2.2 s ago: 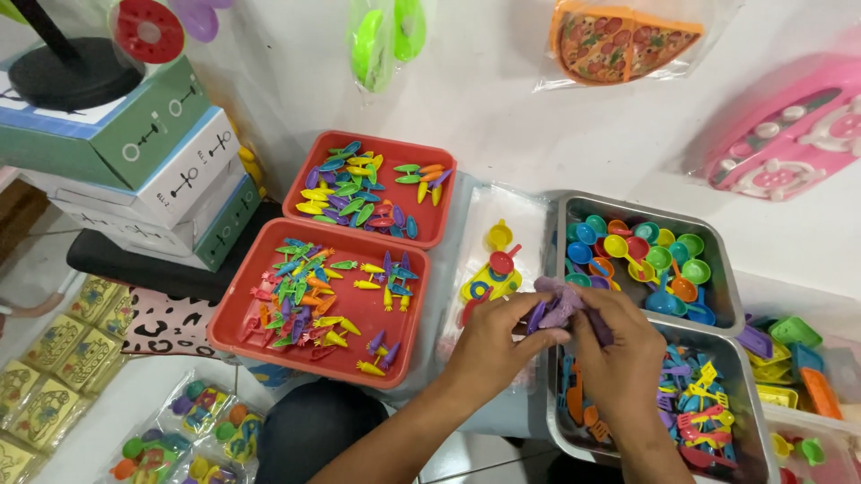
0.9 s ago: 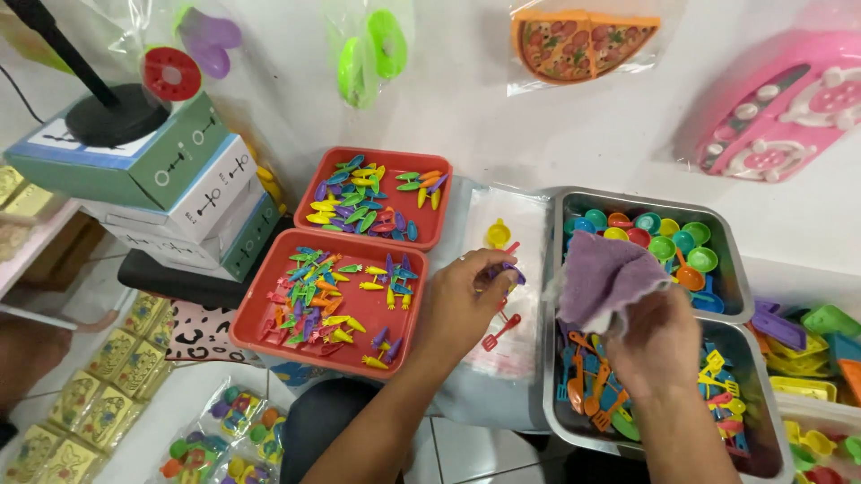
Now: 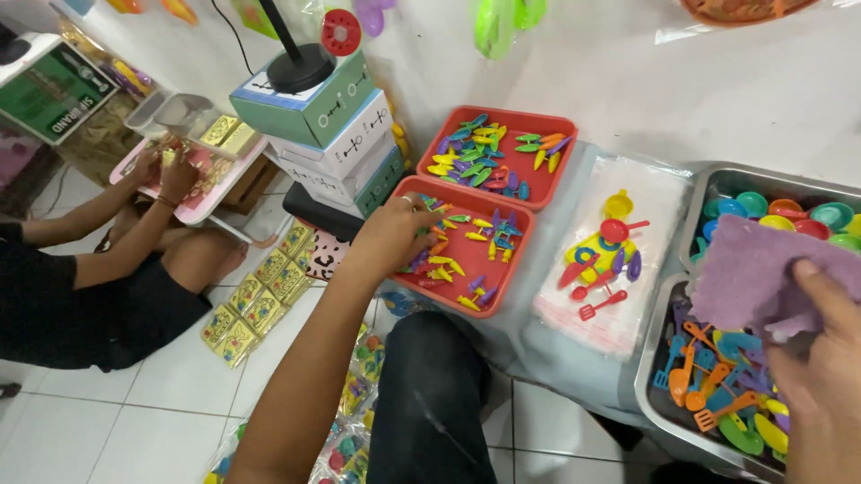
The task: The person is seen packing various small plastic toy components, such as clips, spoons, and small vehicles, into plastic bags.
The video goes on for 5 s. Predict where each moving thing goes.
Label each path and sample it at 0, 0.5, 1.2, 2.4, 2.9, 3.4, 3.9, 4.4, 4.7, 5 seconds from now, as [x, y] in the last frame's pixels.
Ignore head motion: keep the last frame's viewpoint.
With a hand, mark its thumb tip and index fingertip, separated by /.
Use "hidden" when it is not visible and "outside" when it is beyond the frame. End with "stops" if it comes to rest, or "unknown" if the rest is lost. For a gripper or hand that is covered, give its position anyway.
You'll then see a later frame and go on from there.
purple cloth: [771, 273] [763, 280] [672, 268] [621, 283] [625, 291] [620, 286] [651, 298] [682, 278] [632, 299] [642, 301]
orange toy carrot pair: hidden [406, 208] [642, 251] [628, 270] [623, 274] [631, 274] [637, 274] [620, 244] [660, 264] [689, 273]
left hand: [431, 237]/[441, 215] [412, 219]/[404, 209] [641, 262]/[651, 252] [588, 252]/[639, 244] [574, 247]/[637, 238] [588, 262]/[638, 234] [627, 280]/[640, 262] [593, 242]/[603, 236] [628, 271]/[631, 258] [623, 277]/[656, 275]
right hand: [813, 273]/[811, 262] [804, 273]/[807, 264] [709, 284]/[660, 251] [654, 295]/[656, 274] [654, 299]/[663, 289] [659, 291]/[663, 275] [673, 288]/[676, 272] [734, 279]/[726, 264] [653, 296]/[660, 267] [664, 301]/[680, 275]

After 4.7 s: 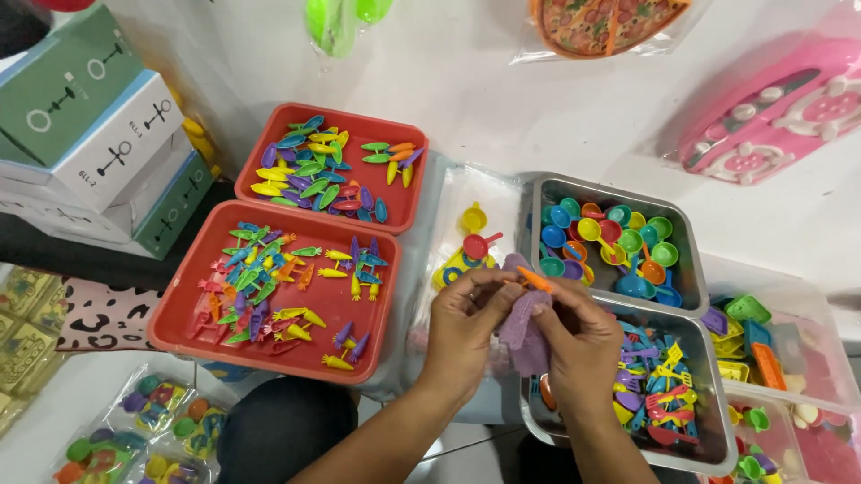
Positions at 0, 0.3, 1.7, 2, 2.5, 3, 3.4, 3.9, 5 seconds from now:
purple cloth: [526, 327] [537, 331] [527, 325] [552, 297] [623, 283] [565, 313] [577, 201] [539, 188] [539, 188]
orange toy carrot pair: [534, 280] [561, 287] [547, 298] [507, 247] [491, 253] [478, 259] [468, 263] hidden hidden
clear plastic bag: [474, 253] [474, 253] [474, 253] [474, 253] [474, 253] [474, 253] [474, 253] [474, 253] [461, 313]
red toy utensil set: [478, 315] [478, 315] [478, 315] [478, 315] [478, 315] [478, 315] [478, 315] [445, 310] [448, 279]
left hand: [515, 295]/[515, 280] [513, 304]/[541, 297] [516, 301]/[524, 293] [483, 250]/[488, 250] [488, 263]/[490, 262] [525, 306]/[531, 287] [474, 348]/[458, 328] [467, 381]/[457, 340] [415, 308]/[447, 289]
right hand: [532, 313]/[536, 283] [543, 316]/[555, 290] [539, 317]/[548, 279] [570, 293]/[581, 265] [654, 261]/[661, 283] [593, 301]/[595, 322] [607, 193]/[610, 183] [473, 336]/[455, 306] [480, 319]/[481, 315]

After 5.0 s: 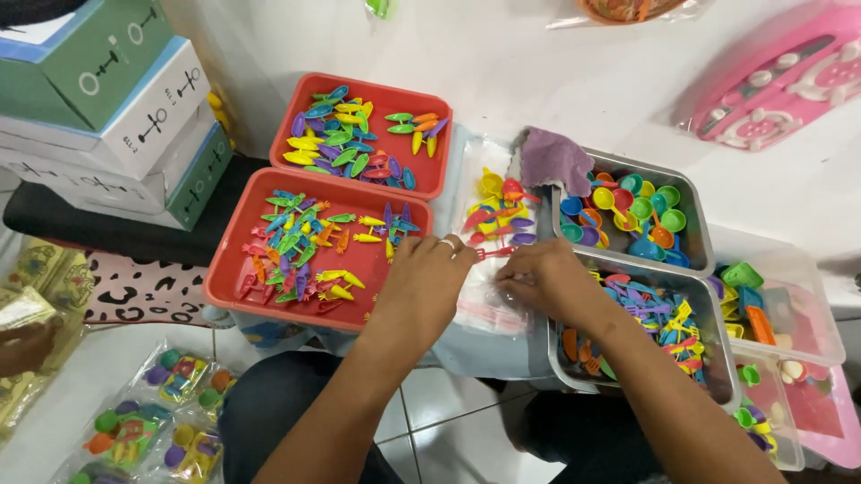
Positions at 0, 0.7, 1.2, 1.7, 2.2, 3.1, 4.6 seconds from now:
yellow toy stove: [495, 218] [495, 218] [495, 218] [495, 218] [495, 218] [488, 224] [614, 175]
clear plastic bag: [490, 278] [500, 267] [456, 260] [461, 307] [513, 276] [490, 264] [495, 261]
left hand: [442, 276]/[473, 258] [477, 267]/[481, 270] [417, 243]/[422, 235] [433, 239]/[466, 228] [507, 253]/[517, 245] [455, 221]/[461, 226] [490, 239]/[496, 253]
right hand: [502, 286]/[503, 283] [493, 259]/[492, 249] [491, 243]/[490, 235] [486, 327]/[483, 318] [541, 291]/[570, 239] [495, 254]/[501, 196] [649, 170]/[649, 141]

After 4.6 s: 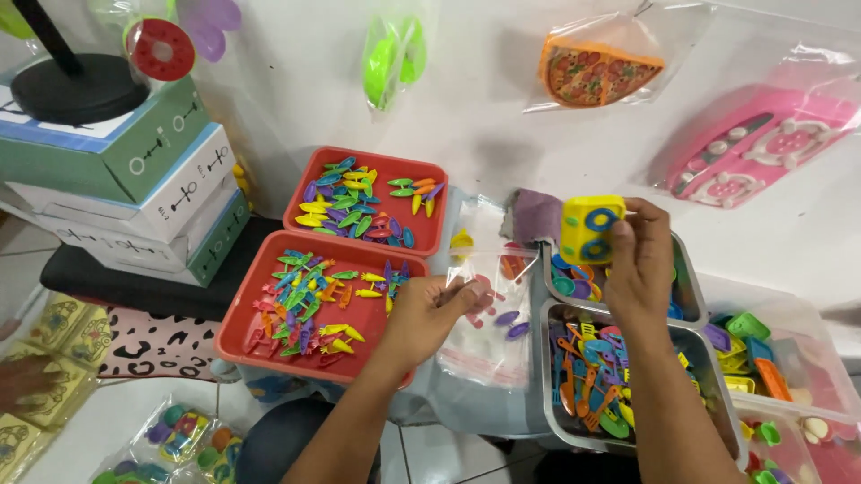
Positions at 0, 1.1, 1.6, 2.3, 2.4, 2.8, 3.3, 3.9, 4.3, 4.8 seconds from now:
yellow toy stove: [592, 230] [542, 297] [550, 302] [540, 310] [540, 313] [543, 325] [528, 331] [529, 334] [527, 318] [537, 322]
clear plastic bag: [487, 309] [510, 330] [511, 341] [509, 342] [513, 345] [514, 351] [512, 354] [516, 360] [520, 337] [524, 336]
left hand: [480, 289]/[487, 302] [519, 337]/[525, 328] [519, 337]/[524, 330] [519, 341]/[523, 336] [520, 342]/[524, 335] [523, 345]/[525, 342] [516, 331]/[522, 325] [525, 334]/[532, 322] [521, 333]/[523, 308] [523, 345]/[527, 333]
right hand: [622, 225]/[619, 201] [565, 304]/[569, 271] [570, 304]/[572, 266] [559, 317]/[561, 295] [557, 317]/[558, 297] [556, 327]/[553, 305] [541, 345]/[539, 311] [542, 335]/[527, 311] [557, 322]/[556, 297] [573, 316]/[575, 310]

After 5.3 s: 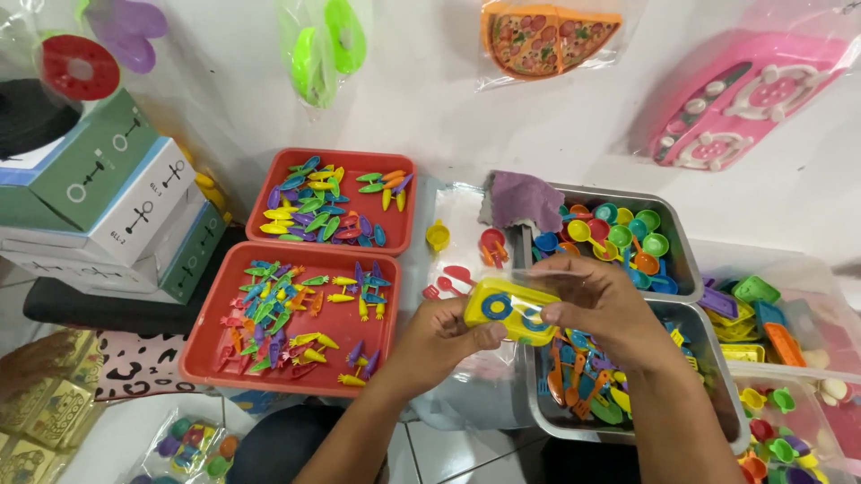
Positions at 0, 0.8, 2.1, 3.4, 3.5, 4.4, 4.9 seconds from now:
yellow toy stove: [513, 311] [528, 343] [509, 315] [513, 337] [513, 337] [482, 269] [476, 264]
clear plastic bag: [511, 309] [525, 321] [510, 289] [520, 296] [520, 297] [465, 230] [465, 238]
left hand: [497, 331]/[502, 323] [510, 361]/[513, 353] [500, 349]/[504, 328] [507, 349]/[511, 342] [507, 350]/[510, 345] [476, 307]/[470, 265] [475, 301]/[466, 272]
right hand: [540, 307]/[533, 285] [557, 284]/[545, 277] [541, 301]/[537, 260] [520, 313]/[513, 314] [518, 314]/[512, 316] [522, 307]/[520, 298] [509, 308]/[503, 295]

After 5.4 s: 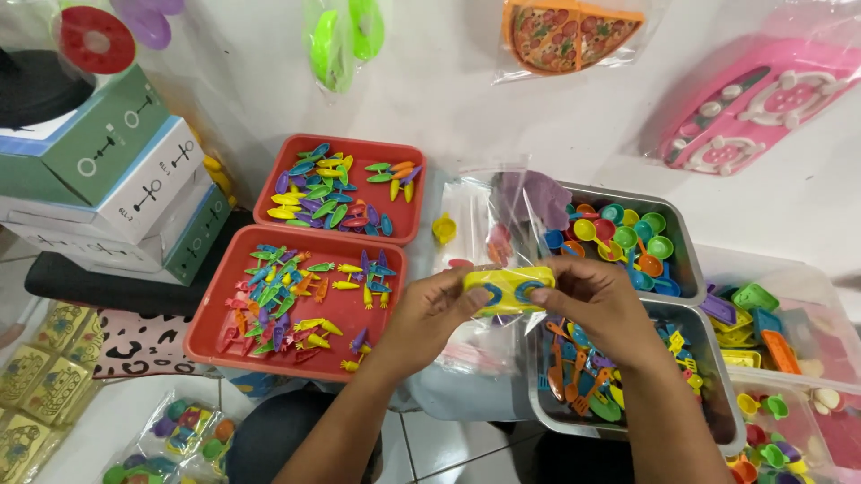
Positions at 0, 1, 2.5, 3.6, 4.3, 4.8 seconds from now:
yellow toy stove: [509, 290] [494, 331] [463, 385] [456, 387] [470, 387] [474, 394]
clear plastic bag: [500, 251] [495, 278] [466, 312] [461, 304] [482, 323] [511, 342]
red toy utensil set: [460, 265] [460, 265] [460, 265] [531, 248] [588, 259] [610, 268]
left hand: [480, 298]/[490, 286] [481, 290]/[491, 290] [436, 260]/[446, 249] [436, 261]/[449, 250] [500, 311]/[509, 293] [520, 345]/[529, 330]
right hand: [537, 300]/[530, 278] [541, 303]/[535, 287] [515, 282]/[511, 268] [575, 244]/[567, 223] [617, 270]/[641, 241] [616, 290]/[652, 248]

